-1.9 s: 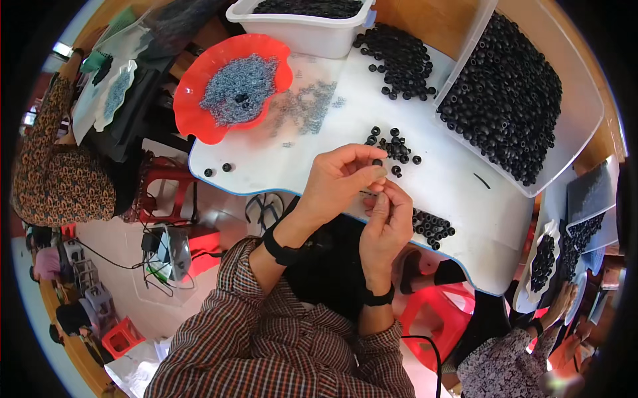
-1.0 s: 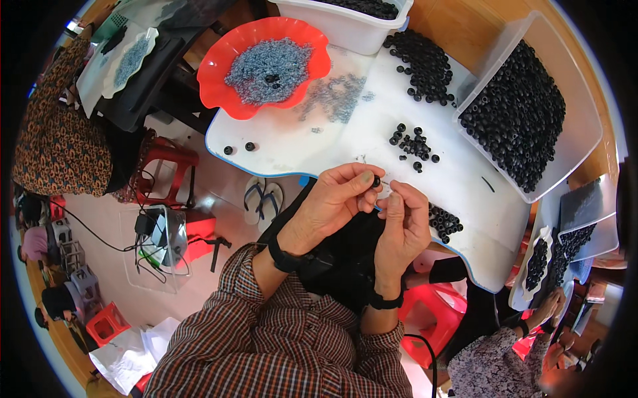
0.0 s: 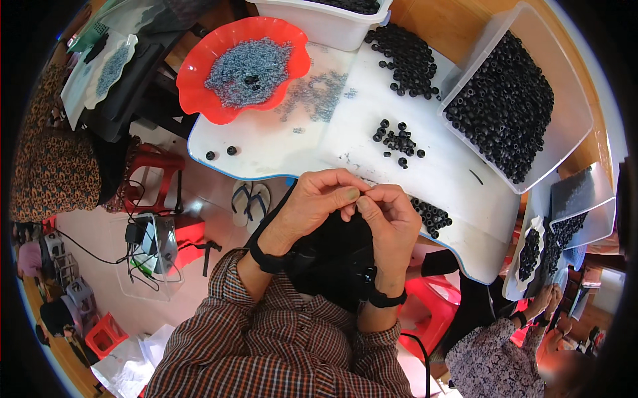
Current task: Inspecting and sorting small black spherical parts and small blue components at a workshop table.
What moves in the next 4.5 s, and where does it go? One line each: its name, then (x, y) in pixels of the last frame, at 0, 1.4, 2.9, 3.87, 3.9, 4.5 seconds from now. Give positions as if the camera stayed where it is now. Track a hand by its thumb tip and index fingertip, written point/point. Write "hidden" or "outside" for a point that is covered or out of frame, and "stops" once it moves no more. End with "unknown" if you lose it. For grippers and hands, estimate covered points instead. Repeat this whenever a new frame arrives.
small black plastic plunger: hidden (386, 171) (372, 184) stops
left hand: (353, 189)/(363, 186) (346, 176)/(362, 175) (352, 177)/(367, 172) stops
right hand: (365, 199)/(371, 195) (387, 175)/(388, 160) (373, 191)/(375, 178) stops

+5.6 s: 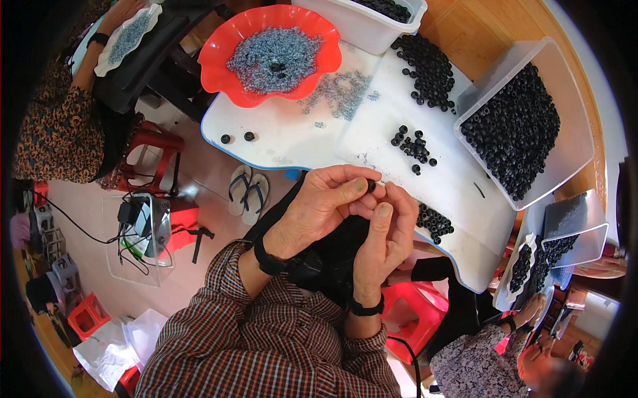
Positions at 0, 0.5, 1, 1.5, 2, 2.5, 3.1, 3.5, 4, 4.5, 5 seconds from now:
round black plastic shell: (370, 186) (369, 188) (374, 140) hidden hidden hidden hidden hidden hidden hidden hidden
left hand: (360, 181)/(378, 173) (359, 181)/(377, 178) (370, 123)/(381, 134) (363, 0)/(375, 11) (311, 130)/(308, 126) (315, 128)/(314, 118) (322, 131)/(316, 125) (320, 135)/(316, 131) (335, 170)/(336, 167) (343, 184)/(346, 175) (344, 180)/(345, 176)
right hand: (378, 204)/(393, 186) (331, 200)/(379, 171) (359, 206)/(397, 186) (260, 386)/(259, 393) unknown

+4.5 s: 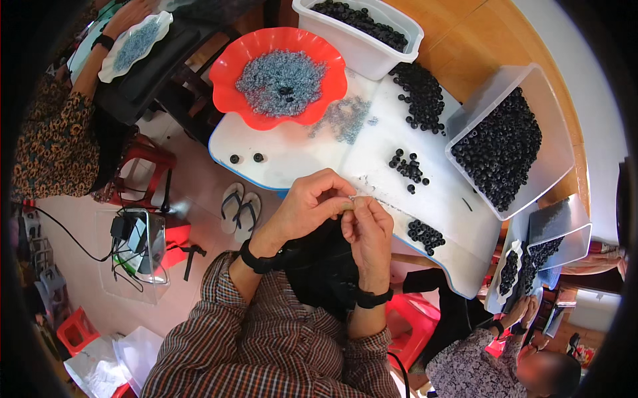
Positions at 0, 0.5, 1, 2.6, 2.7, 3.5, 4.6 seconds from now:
left hand: (347, 204)/(350, 195) (348, 200)/(349, 196) (346, 191)/(349, 195) (349, 191)/(351, 202) (350, 191)/(352, 201) (348, 193)/(349, 197) (345, 187)/(348, 194)
right hand: (362, 199)/(349, 204) (361, 202)/(351, 207) (361, 199)/(351, 206) (354, 206)/(358, 204) (354, 205)/(358, 204) (358, 203)/(351, 206) (347, 203)/(350, 203)

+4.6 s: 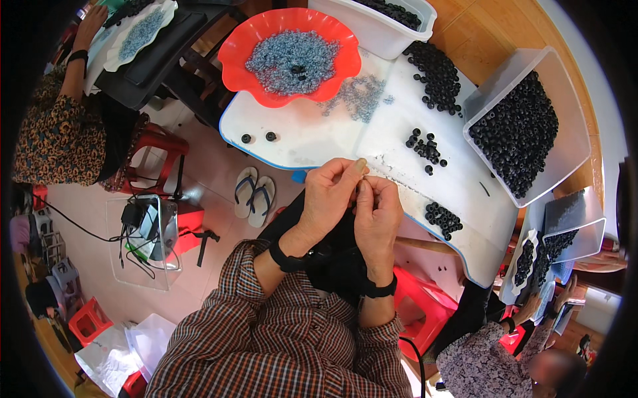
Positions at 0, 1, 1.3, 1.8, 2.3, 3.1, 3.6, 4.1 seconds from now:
small bluish metal spring: (364, 176) (385, 187) (393, 189) (398, 192) (399, 195) (400, 197) (406, 188) (402, 188)
round black plastic shell: (409, 143) (409, 143) (409, 143) (409, 143) (409, 143) (402, 166) (398, 181) (395, 188)
left hand: (360, 167)/(364, 174) (230, 360)/(235, 355) outside outside (406, 160)/(404, 155) (406, 153)/(404, 143) (389, 175)/(401, 172) (390, 184)/(401, 179)
right hand: (363, 183)/(365, 183) (389, 193)/(386, 190) (398, 195)/(396, 189) (404, 197)/(402, 193) (404, 200)/(403, 196) (406, 202)/(404, 198) (410, 199)/(413, 195) (401, 198)/(404, 194)

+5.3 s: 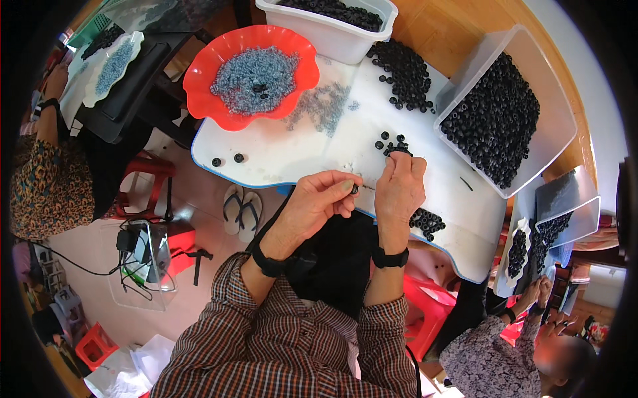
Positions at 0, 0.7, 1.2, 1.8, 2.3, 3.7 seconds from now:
small black plastic plunger: hidden (380, 170) (382, 173) (376, 188) (376, 191) (369, 194)
right hand: (393, 161)/(395, 156) (386, 174)/(390, 170) (383, 180)/(386, 172) (379, 195)/(378, 180) (372, 198)/(377, 190) (365, 199)/(372, 193)

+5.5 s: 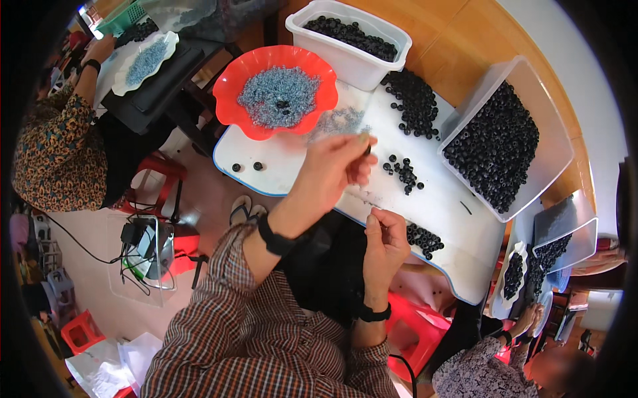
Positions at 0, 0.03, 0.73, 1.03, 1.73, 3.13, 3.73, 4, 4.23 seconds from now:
round black plastic shell: (387, 166) (387, 166) (387, 166) (387, 166) (387, 166) (387, 166) (385, 166) (390, 171) (381, 189)
left hand: (362, 138)/(374, 144) (364, 128)/(376, 135) (349, 136)/(347, 139) (334, 154)/(336, 150) (334, 155)/(336, 151) (375, 173)/(376, 166) (382, 171)/(381, 163) (386, 175)/(384, 169) (375, 180)/(383, 184)
right hand: (372, 219)/(374, 214) (372, 219)/(374, 214) (374, 221)/(376, 216) (368, 220)/(371, 216) (365, 217)/(367, 212) (393, 217)/(393, 207) stops

